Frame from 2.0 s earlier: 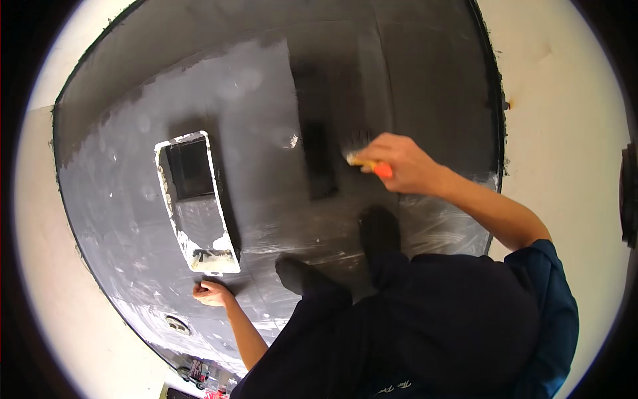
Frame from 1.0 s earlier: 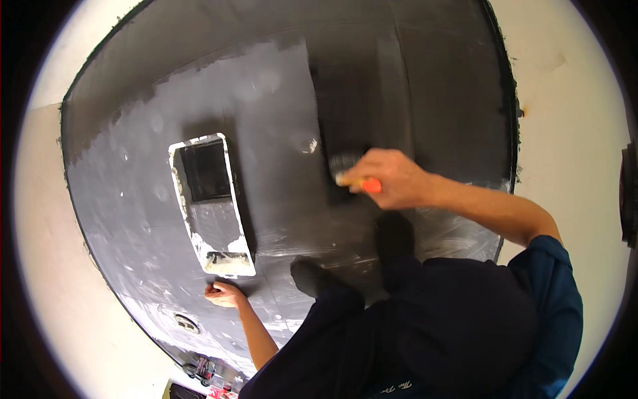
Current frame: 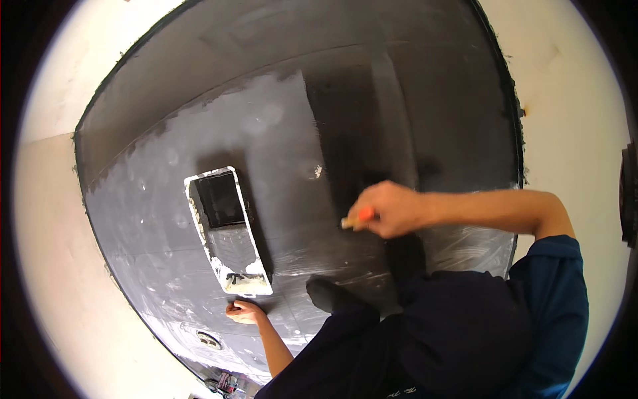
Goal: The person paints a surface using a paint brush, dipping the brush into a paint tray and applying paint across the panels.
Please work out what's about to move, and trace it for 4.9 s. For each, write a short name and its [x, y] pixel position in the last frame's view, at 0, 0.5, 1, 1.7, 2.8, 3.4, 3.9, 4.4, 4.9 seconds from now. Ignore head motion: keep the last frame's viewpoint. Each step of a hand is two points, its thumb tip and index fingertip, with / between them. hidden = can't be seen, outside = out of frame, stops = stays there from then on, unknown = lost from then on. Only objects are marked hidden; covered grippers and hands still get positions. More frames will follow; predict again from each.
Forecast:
paint brush with yellow and orange handle: [353, 220] [370, 205] [384, 159] [352, 213] [356, 148] [394, 192] [369, 234] [348, 247] [341, 230]
left hand: [233, 302]/[232, 305] [231, 302]/[231, 305] [232, 301]/[232, 304] [235, 301]/[233, 304] [234, 302]/[233, 304] [232, 300]/[231, 302] [234, 301]/[232, 304] [337, 252]/[334, 233] [337, 237]/[342, 222]
right hand: [357, 227]/[354, 222] [378, 216]/[364, 208] [387, 167]/[379, 153] [359, 224]/[346, 216] [364, 149]/[351, 143] [381, 198]/[381, 184] [366, 240]/[371, 225] [356, 260]/[352, 242] [422, 244]/[419, 225]

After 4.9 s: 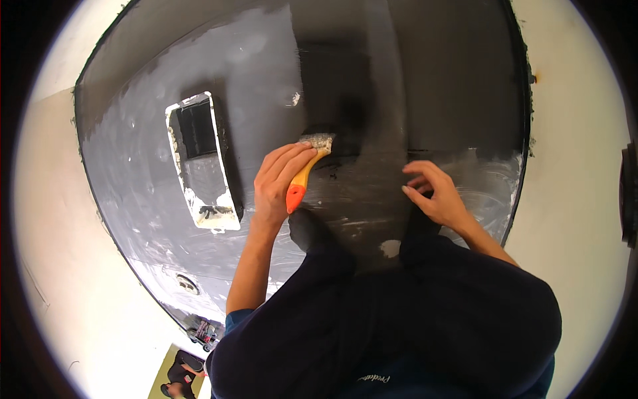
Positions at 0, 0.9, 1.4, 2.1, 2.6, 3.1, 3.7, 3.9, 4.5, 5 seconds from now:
paint brush with yellow and orange handle: [312, 160] [324, 169] [340, 142] [361, 159] [358, 158] [362, 154] [378, 168] [390, 179] [417, 57] outside
left hand: [308, 168]/[313, 150] [315, 173]/[327, 161] [334, 148]/[343, 134] [355, 163]/[365, 153] [349, 161]/[363, 152] [355, 156]/[366, 143] [364, 175]/[379, 160] [377, 177]/[391, 163] [344, 175]/[333, 154] [317, 232]/[322, 239]
right hand: [407, 194]/[405, 171] [413, 194]/[413, 188] [413, 195]/[413, 188] [413, 194]/[413, 188] [412, 195]/[411, 189] [412, 193]/[412, 187] [412, 196]/[412, 189] [407, 196]/[408, 180] [411, 67]/[414, 53] outside

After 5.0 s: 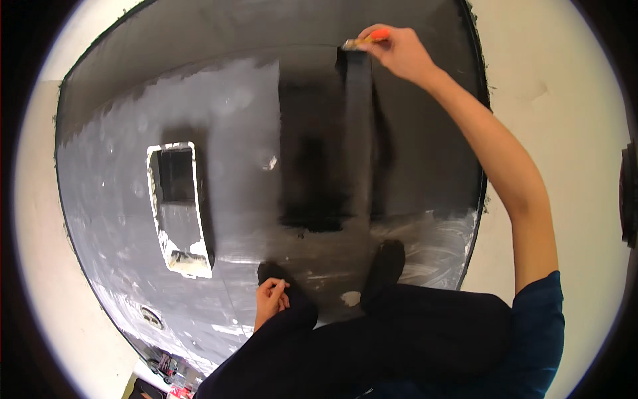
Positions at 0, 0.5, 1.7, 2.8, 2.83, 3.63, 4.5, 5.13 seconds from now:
paint brush with yellow and orange handle: [361, 42] [358, 85] [369, 154] [353, 167] [350, 167] [154, 178] [183, 148] [211, 133]
left hand: [282, 283]/[287, 289] [279, 283]/[286, 288] [277, 280]/[284, 287] [282, 278]/[289, 282] [281, 277]/[289, 282] [292, 279]/[301, 286] stops
right hand: [360, 45]/[363, 40] [363, 93]/[360, 84] [374, 160]/[368, 153] [355, 171]/[349, 162] [350, 172]/[344, 163] [148, 186]/[160, 172] [177, 142]/[182, 139] [217, 120]/[214, 126]

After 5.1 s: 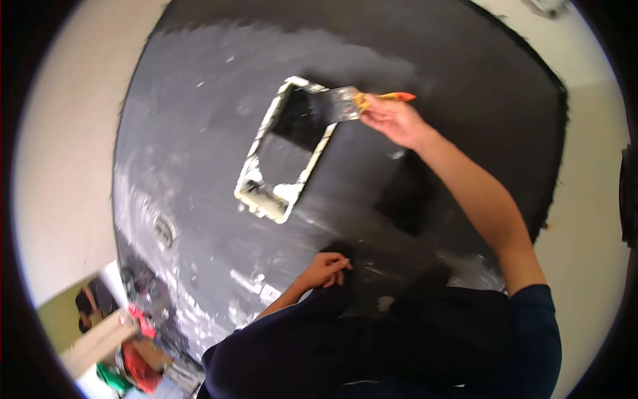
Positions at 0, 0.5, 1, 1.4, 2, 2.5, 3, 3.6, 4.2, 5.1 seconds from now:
paint brush with yellow and orange handle: [359, 102] [513, 131] [498, 98] [479, 161] [490, 111] [482, 139] [451, 213] [467, 151] [466, 202] [462, 216]
left hand: [346, 261]/[348, 269] [337, 259]/[339, 268] [334, 258]/[335, 267] [331, 259]/[333, 269] [331, 261]/[333, 271] [332, 260]/[334, 270] [332, 258]/[335, 268] [333, 257]/[336, 267] stops
right hand: [373, 95]/[362, 97] [520, 131]/[512, 124] [496, 102]/[497, 97] [479, 163]/[481, 157] [493, 116]/[493, 112] [481, 144]/[482, 136] [454, 216]/[454, 207] [473, 161]/[468, 148] [461, 206]/[463, 196] [456, 219]/[467, 217]

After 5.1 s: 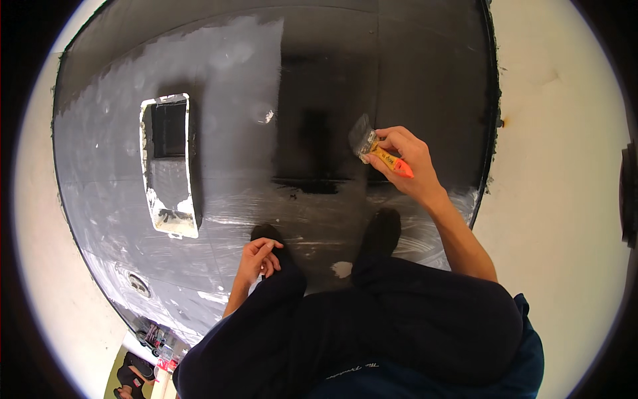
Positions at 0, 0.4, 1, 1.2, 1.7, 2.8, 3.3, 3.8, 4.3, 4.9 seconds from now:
paint brush with yellow and orange handle: [377, 151] [376, 180] [402, 92] [391, 109] [388, 166] [362, 185] [363, 167] [373, 160] [366, 178] [333, 194]
right hand: [370, 158]/[384, 150] [368, 185]/[379, 173] [392, 98]/[406, 88] [382, 113]/[395, 103] [380, 169]/[391, 162] [355, 192]/[367, 183] [357, 173]/[370, 164] [360, 172]/[375, 163] [352, 190]/[365, 170] [326, 208]/[339, 196]

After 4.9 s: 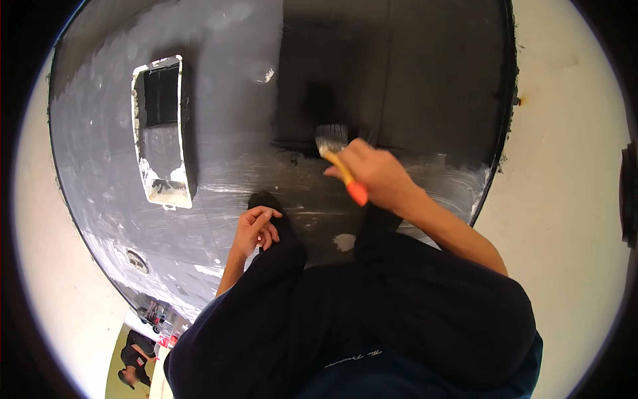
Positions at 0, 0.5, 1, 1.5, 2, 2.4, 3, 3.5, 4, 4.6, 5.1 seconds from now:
paint brush with yellow and orange handle: [337, 160] [324, 179] [325, 166] [338, 162] [382, 159] [407, 144] [394, 158] [410, 162] [427, 120] [413, 10] [404, 114]
right hand: [330, 174]/[344, 162] [324, 191]/[331, 180] [319, 179]/[328, 168] [342, 174]/[342, 160] [375, 171]/[386, 162] [395, 148]/[400, 137] [395, 152]/[395, 144] [403, 152]/[401, 146] [430, 115]/[429, 107] [408, 3]/outside [399, 112]/[402, 103]

